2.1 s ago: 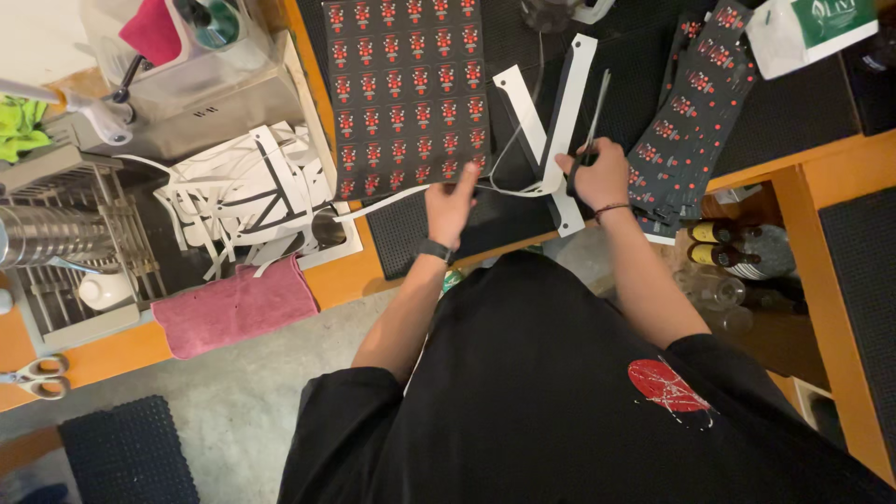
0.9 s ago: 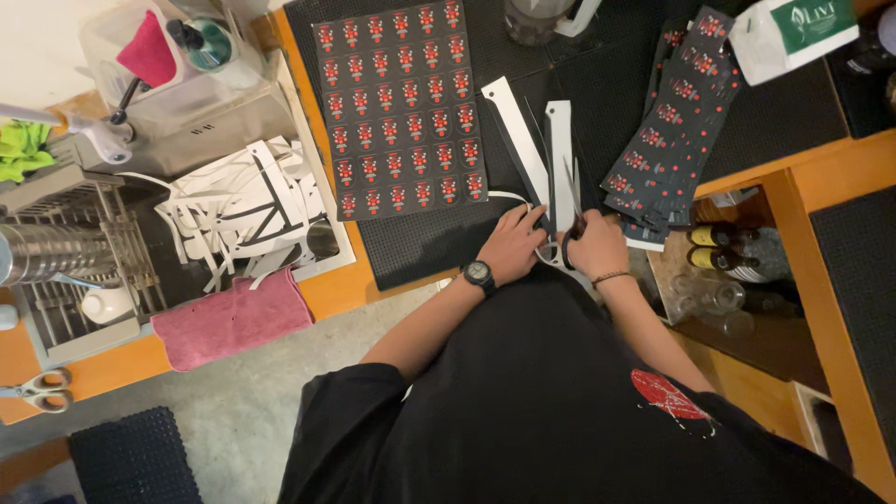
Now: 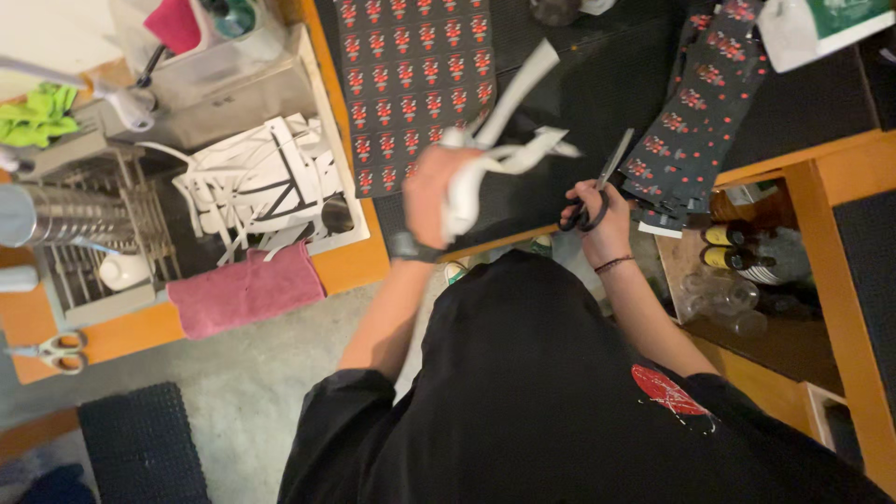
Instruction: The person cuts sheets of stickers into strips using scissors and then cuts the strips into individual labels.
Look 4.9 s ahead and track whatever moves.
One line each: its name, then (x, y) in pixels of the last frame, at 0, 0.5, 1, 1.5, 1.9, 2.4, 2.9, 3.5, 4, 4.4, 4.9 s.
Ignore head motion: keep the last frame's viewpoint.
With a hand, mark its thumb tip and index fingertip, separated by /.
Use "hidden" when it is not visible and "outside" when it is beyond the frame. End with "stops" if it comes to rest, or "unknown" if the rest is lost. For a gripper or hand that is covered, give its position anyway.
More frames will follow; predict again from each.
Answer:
black-handled scissors: (601, 186) (496, 166) (499, 161) (547, 175) (560, 120) (576, 194) (539, 233) (541, 229) (542, 223) (546, 218) (548, 199)
black sticker sheet with red designs: (417, 84) (417, 84) (401, 110) (443, 121) (427, 146) (431, 143) (447, 146) (452, 150) (455, 150) (458, 159) (460, 163)
bunch of white paper offcuts: (479, 151) (201, 182) (269, 181) stops
left hand: (468, 179)/(476, 156) (186, 199)/(179, 181) (362, 189)/(344, 179) (402, 195)/(361, 177) (451, 240)/(450, 229) (503, 186)/(509, 187) (511, 196)/(512, 197) (518, 202)/(520, 202) (511, 203)/(509, 205) (515, 207)/(512, 206) (523, 215)/(524, 214)
right hand: (584, 186)/(581, 190) (473, 184)/(488, 183) (483, 186)/(490, 174) (537, 200)/(540, 190) (539, 145)/(547, 132) (555, 210)/(562, 205) (524, 263)/(531, 254) (523, 248)/(531, 244) (527, 242)/(531, 242) (530, 227)/(532, 237) (534, 205)/(533, 220)

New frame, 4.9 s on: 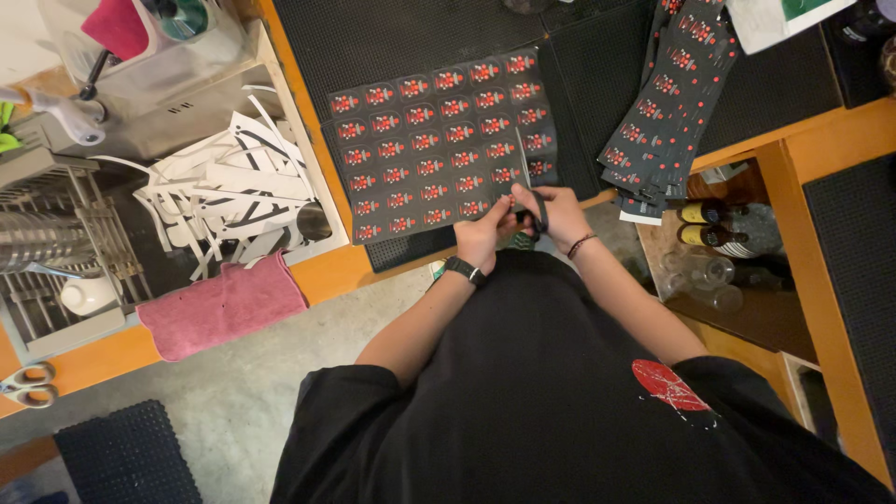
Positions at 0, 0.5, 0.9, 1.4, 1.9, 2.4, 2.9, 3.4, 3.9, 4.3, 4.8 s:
black-handled scissors: (529, 183) (527, 163) (527, 152) (522, 137) (526, 126) (524, 114) (508, 147) (539, 183) (517, 208) stops
black sticker sheet with red designs: (441, 147) (443, 148) (444, 149) (444, 149) (448, 149) (448, 149) (413, 157) (418, 141) (430, 137) stops
left hand: (505, 201)/(506, 200) (506, 203)/(504, 198) (505, 204)/(504, 204) (503, 209)/(500, 208) (505, 214)/(500, 206) (505, 215)/(503, 211) (493, 203)/(492, 204) (462, 187)/(458, 184) (477, 185)/(474, 179) (476, 190)/(473, 183) (483, 197)/(479, 190)
right hand: (516, 190)/(515, 204) (516, 169)/(514, 183) (512, 157)/(511, 167) (507, 143)/(508, 156) (507, 129)/(510, 144) (505, 114)/(509, 129) (490, 169)/(497, 159) (526, 196)/(531, 202) (504, 231)/(509, 232) (502, 229)/(509, 231) (504, 218)/(507, 225)

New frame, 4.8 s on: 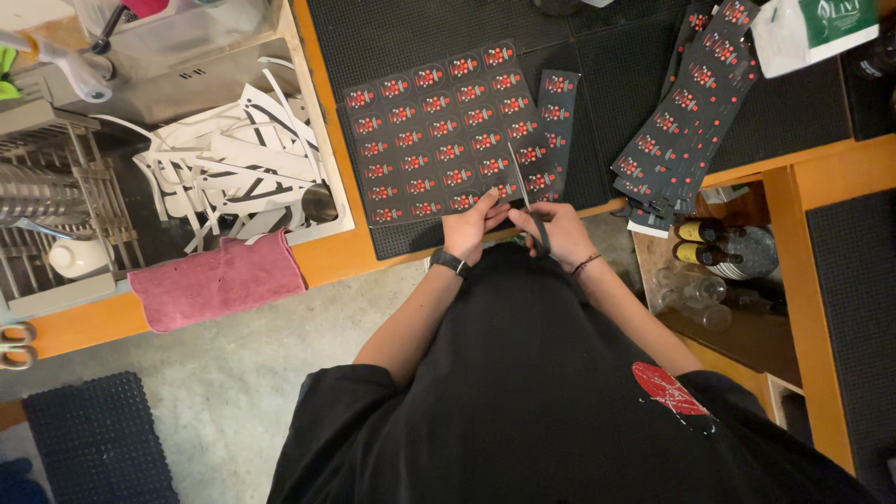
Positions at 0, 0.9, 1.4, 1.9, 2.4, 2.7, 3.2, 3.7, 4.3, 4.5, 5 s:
black-handled scissors: (526, 203) (528, 176) (528, 168) (530, 161) (531, 142) (528, 135) (533, 125) (535, 148) (524, 225) stops
black sticker sheet with red designs: (449, 134) (459, 145) (461, 144) (465, 152) (470, 155) (468, 154) (456, 157) (438, 146) (450, 146) stops
left hand: (493, 192)/(489, 186) (502, 207)/(497, 206) (502, 206)/(498, 203) (507, 212)/(502, 209) (509, 220)/(507, 220) (508, 221)/(505, 219) (508, 226)/(505, 222) (472, 198)/(472, 199) (492, 200)/(491, 196) stops
right hand: (513, 215)/(515, 223) (530, 177)/(518, 203) (521, 172)/(516, 189) (521, 161)/(515, 177) (523, 145)/(515, 160) (520, 133)/(513, 151) (518, 124)/(515, 138) (516, 167)/(521, 162) (515, 250)/(517, 249) (509, 245)/(513, 246) (506, 246)/(513, 248)

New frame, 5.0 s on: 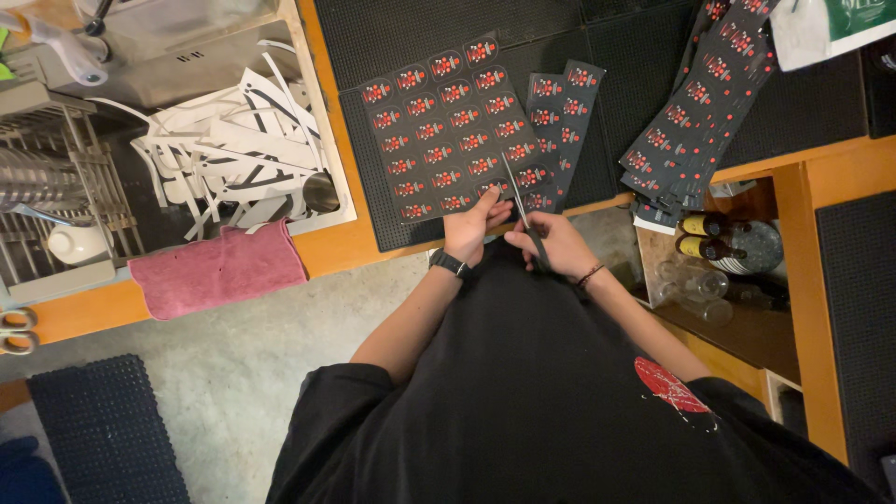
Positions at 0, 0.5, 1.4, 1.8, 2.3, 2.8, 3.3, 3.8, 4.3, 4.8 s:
black-handled scissors: (524, 214) (522, 207) (521, 187) (521, 171) (521, 157) (520, 148) (526, 121) (524, 113) (518, 137) (554, 176)
black sticker sheet with red designs: (454, 130) (459, 131) (466, 137) (471, 142) (475, 145) (476, 145) (484, 147) (484, 148) (454, 141) (439, 95)
left hand: (494, 189)/(495, 188) (497, 195)/(497, 197) (504, 203)/(505, 208) (509, 207)/(509, 206) (513, 210)/(512, 209) (514, 213)/(513, 212) (518, 217)/(515, 220) (517, 220)/(514, 223) (480, 190)/(477, 192) (466, 172)/(468, 171)
right hand: (508, 236)/(516, 238) (510, 221)/(514, 232) (512, 191)/(509, 209) (512, 171)/(508, 194) (513, 158)/(508, 179) (510, 148)/(507, 165) (510, 124)/(508, 142) (509, 115)/(511, 131) (500, 163)/(506, 147) (552, 187)/(538, 189)

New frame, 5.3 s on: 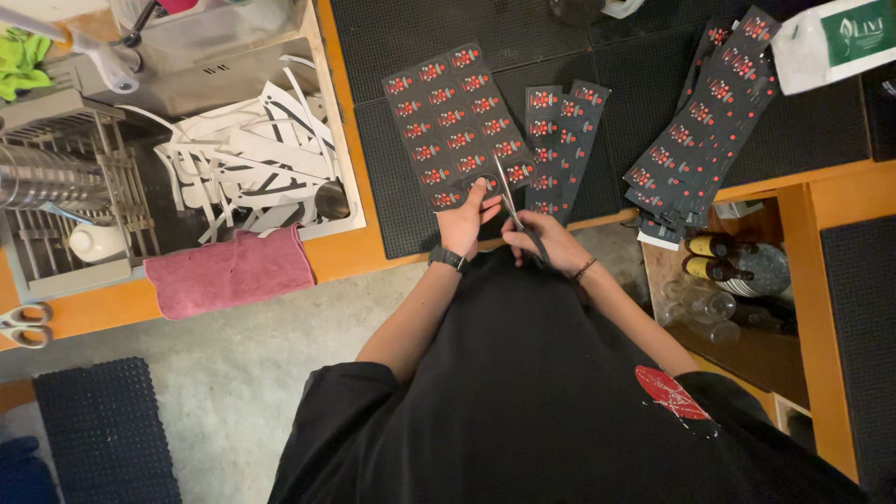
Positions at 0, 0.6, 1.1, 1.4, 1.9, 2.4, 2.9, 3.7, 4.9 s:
black-handled scissors: (514, 214) (511, 216) (514, 206) (513, 202) (514, 183) (515, 169) (518, 147) (527, 121) (493, 210)
black sticker sheet with red designs: (458, 130) (457, 135) (473, 143) (476, 146) (481, 148) (489, 155) (495, 158) (505, 158) (415, 106)
left hand: (482, 182)/(477, 178) (481, 187)/(477, 184) (491, 200)/(486, 193) (493, 202)/(492, 201) (500, 206)/(499, 202) (508, 213)/(508, 214) (509, 223)/(506, 221) (514, 226)/(511, 229) (430, 144)/(392, 103)
right hand: (505, 237)/(505, 236) (500, 233)/(504, 237) (504, 215)/(504, 226) (503, 205)/(501, 219) (504, 183)/(502, 200) (508, 169)/(503, 185) (509, 149)/(503, 165) (513, 125)/(511, 141) (487, 236)/(485, 224)

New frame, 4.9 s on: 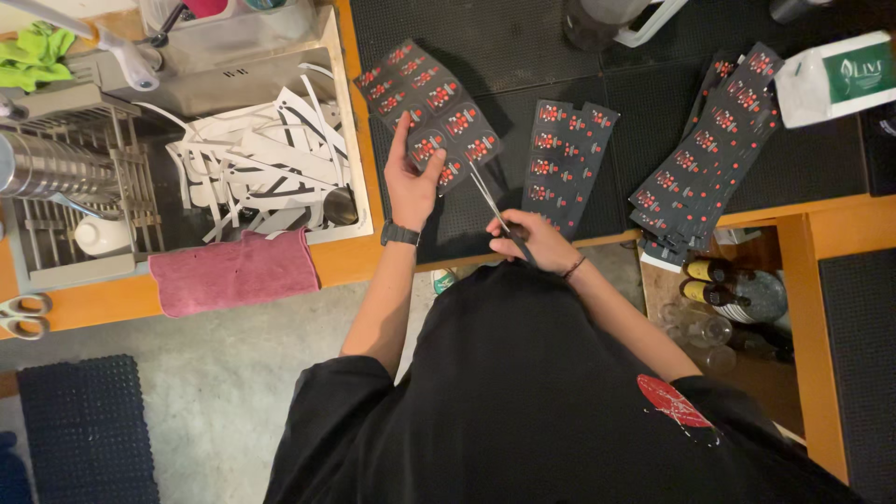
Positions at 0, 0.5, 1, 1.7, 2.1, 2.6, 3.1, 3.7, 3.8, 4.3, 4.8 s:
black-handled scissors: (500, 218) (497, 206) (496, 206) (504, 201) (502, 195) (508, 187) (512, 183) (508, 180) (508, 180) (512, 169) (553, 205)
black sticker sheet with red designs: (430, 115) (454, 127) (454, 129) (476, 136) (474, 132) (486, 140) (499, 152) (499, 170) (499, 170) (505, 181) (464, 185)
left hand: (443, 151)/(408, 111) (462, 166)/(433, 120) (466, 173)/(439, 125) (473, 173)/(451, 128) (468, 162)/(445, 112) (482, 174)/(466, 127) (490, 187)/(479, 142) (485, 174)/(477, 140) (485, 175)/(477, 140) (494, 185)/(490, 153) (454, 174)/(430, 151)
right hand: (493, 244)/(492, 232) (489, 234)/(488, 224) (487, 230)/(489, 224) (494, 223)/(496, 219) (494, 217)/(490, 212) (501, 207)/(496, 201) (503, 208)/(500, 196) (499, 206)/(496, 196) (499, 205)/(497, 195) (502, 188)/(502, 190) (535, 224)/(536, 222)

